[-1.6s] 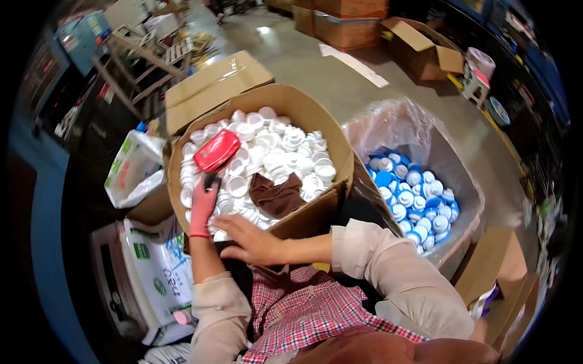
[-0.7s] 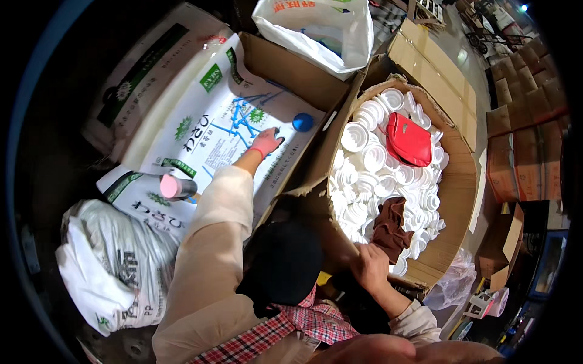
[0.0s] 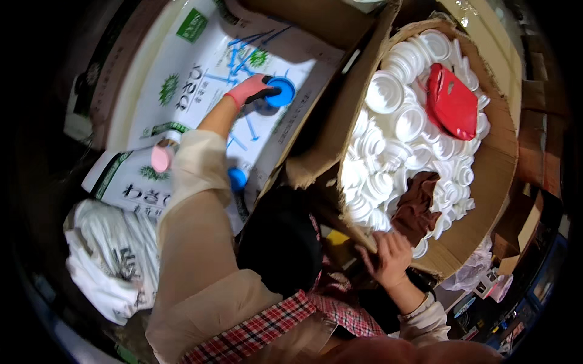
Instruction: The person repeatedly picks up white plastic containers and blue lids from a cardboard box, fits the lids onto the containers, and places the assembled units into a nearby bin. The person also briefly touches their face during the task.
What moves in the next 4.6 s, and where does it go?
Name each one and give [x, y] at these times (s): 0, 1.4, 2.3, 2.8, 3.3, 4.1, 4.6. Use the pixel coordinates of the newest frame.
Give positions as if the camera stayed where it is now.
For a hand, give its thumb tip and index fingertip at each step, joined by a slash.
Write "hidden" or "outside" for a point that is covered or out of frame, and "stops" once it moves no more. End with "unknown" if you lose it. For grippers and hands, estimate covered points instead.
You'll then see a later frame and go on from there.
brown cloth: [416, 207] [442, 230] [431, 246] [395, 223] stops
blue plastic lid: [280, 92] [454, 212] [460, 258] [464, 233] [470, 270] [483, 278] [479, 271]
white plastic container: hidden hidden hidden [434, 194] [471, 258] [444, 275] [475, 270]
left hand: [278, 92]/[279, 88] [438, 193]/[455, 165] [457, 235]/[464, 216] [470, 168]/[476, 194] [488, 230]/[486, 220] [482, 258]/[498, 209] [493, 216]/[500, 220]
right hand: [364, 249]/[375, 234] [470, 219]/[471, 213] [463, 233]/[474, 227] [430, 198]/[433, 196] [469, 271]/[471, 267] [428, 282]/[454, 268] [485, 283]/[491, 256]

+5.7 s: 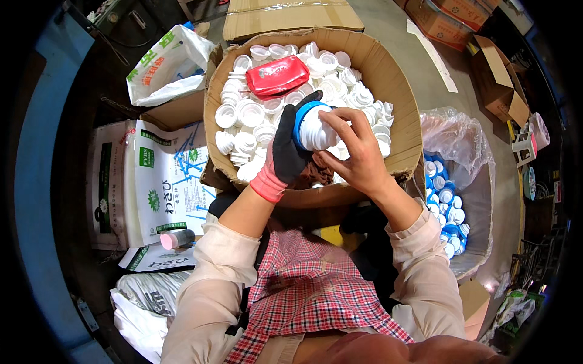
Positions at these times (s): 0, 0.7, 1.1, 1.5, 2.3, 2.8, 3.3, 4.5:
brown cloth: [315, 172] [315, 172] [315, 172] [315, 172] [315, 172] [315, 172] [315, 172] [313, 132]
blue plastic lid: [305, 120] [314, 122] [339, 117] [466, 215] hidden hidden hidden hidden
blue plastic lid: hidden hidden hidden [299, 130] [299, 130] [302, 131] [267, 116] hidden
white plastic container: [318, 128] [319, 135] [335, 130] [463, 218] hidden hidden hidden hidden
left hand: [320, 134]/[312, 102] [320, 145]/[323, 111] [309, 140]/[307, 111] [319, 130]/[327, 125] [293, 109]/[299, 104] [266, 99]/[274, 97] [251, 107]/[267, 93] [316, 140]/[318, 127]
right hand: [327, 152]/[324, 117] [322, 159]/[329, 113] [343, 149]/[347, 109] [459, 217]/[470, 210] [422, 166]/[426, 156] [309, 115]/[309, 115] [306, 114]/[310, 109] [304, 142]/[298, 123]

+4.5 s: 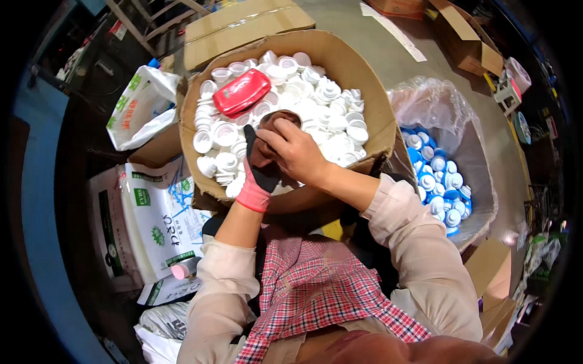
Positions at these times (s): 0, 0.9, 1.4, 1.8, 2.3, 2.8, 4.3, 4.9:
brown cloth: [276, 136] [277, 171] stops
blue plastic lid: hidden [230, 138] [251, 144] [259, 133] [245, 127] [260, 135] [387, 122] [435, 163]
white plastic container: hidden [337, 135] [285, 144] [294, 151] [302, 131] [270, 138] [385, 131] [433, 165]
left hand: [285, 144]/[284, 131] [191, 132]/[230, 109] [216, 130]/[251, 114] [216, 121]/[255, 116] [213, 121]/[240, 98] [244, 125]/[270, 111] [249, 134]/[265, 115] [290, 132]/[294, 125]
right hand: [272, 148]/[261, 132] [333, 140]/[338, 133] [294, 154]/[299, 138] [300, 160]/[282, 149] [298, 154]/[292, 116] [280, 159]/[272, 122] [385, 145]/[395, 119] [428, 168]/[440, 160]

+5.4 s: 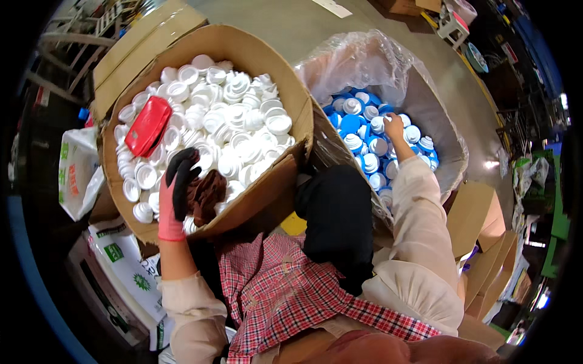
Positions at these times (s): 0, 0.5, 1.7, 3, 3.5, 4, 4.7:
brown cloth: [206, 195] [206, 195] [206, 195] [191, 196] [172, 189] [181, 183] [233, 159]
blue plastic lid: hidden [115, 227] [230, 257] [145, 194] [153, 174] [174, 180] [185, 208]
blue plastic lid: hidden hidden [148, 249] [132, 181] hidden hidden [202, 153]
left hand: [187, 163]/[194, 152] [192, 165]/[185, 151] [221, 261]/[212, 255] [134, 208]/[123, 198] [137, 179]/[137, 148] [140, 166]/[173, 150] [178, 182]/[170, 178]
right hand: [382, 119]/[387, 115] [255, 171]/[245, 163] [224, 218]/[213, 208] [205, 203]/[200, 186] [166, 173]/[161, 165] [175, 172]/[160, 164] [206, 150]/[203, 128]

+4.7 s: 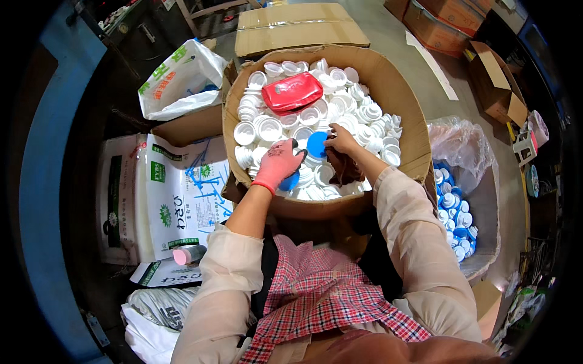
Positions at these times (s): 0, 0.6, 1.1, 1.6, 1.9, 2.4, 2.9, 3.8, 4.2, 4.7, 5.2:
brown cloth: [344, 166] [316, 166] [313, 181] [332, 162] [319, 179] stops
blue plastic lid: [318, 145] [298, 132] [302, 132] [314, 141] [288, 127] [295, 129] [299, 136] [304, 123] [313, 127] stops
white plastic container: hidden hidden hidden hidden hidden [372, 153] [341, 140] [362, 141] [358, 135] [326, 137] [314, 141]
left hand: [304, 154]/[292, 146] [284, 119]/[295, 116] [300, 137]/[306, 127] [310, 128]/[318, 122] [261, 108]/[300, 110] [262, 107]/[308, 104] [275, 114]/[311, 114] [268, 106]/[313, 95] [277, 107]/[317, 98] [297, 122]/[324, 113] [313, 146]/[318, 115]
right hand: [325, 145]/[330, 126] [305, 146]/[311, 137] [307, 165]/[307, 153] [328, 143]/[329, 132] [347, 149]/[345, 140] [369, 152]/[372, 148] [346, 159]/[347, 130] [358, 174]/[360, 123] [354, 166]/[357, 121] [334, 159]/[327, 125] [325, 159]/[330, 112]

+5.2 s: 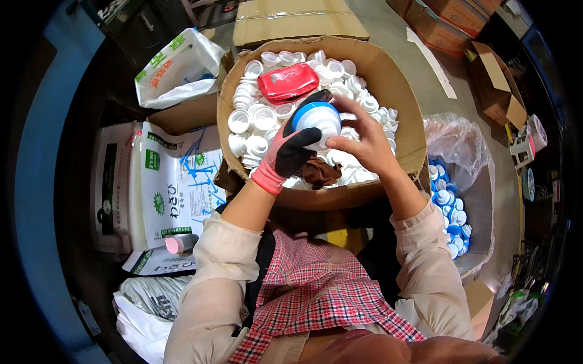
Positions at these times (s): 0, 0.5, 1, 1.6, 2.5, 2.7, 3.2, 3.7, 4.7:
blue plastic lid: [285, 162] [285, 162] [285, 162] [285, 162] [267, 124] [269, 120] [295, 118] [309, 131] [313, 122]
blue plastic lid: [315, 115] [403, 146] [452, 237] hidden hidden hidden hidden hidden hidden
white plastic container: [318, 127] [400, 154] [450, 240] hidden hidden hidden hidden hidden hidden
white plastic container: hidden hidden hidden hidden hidden [333, 137] [330, 113] [354, 131] [366, 136]
left hand: [317, 132]/[323, 103] [333, 127]/[340, 109] [336, 131]/[342, 127] [296, 101]/[306, 94] [235, 100]/[259, 101] [234, 97]/[264, 94] [258, 92]/[303, 91] [280, 96]/[320, 100] [299, 101]/[328, 98]
right hand: [327, 145]/[336, 100] [399, 170]/[412, 143] [446, 240]/[460, 239] [412, 166]/[411, 157] [279, 126]/[279, 88] [330, 123]/[340, 117] [340, 114]/[342, 110] [352, 149]/[355, 117] [362, 164]/[365, 115]

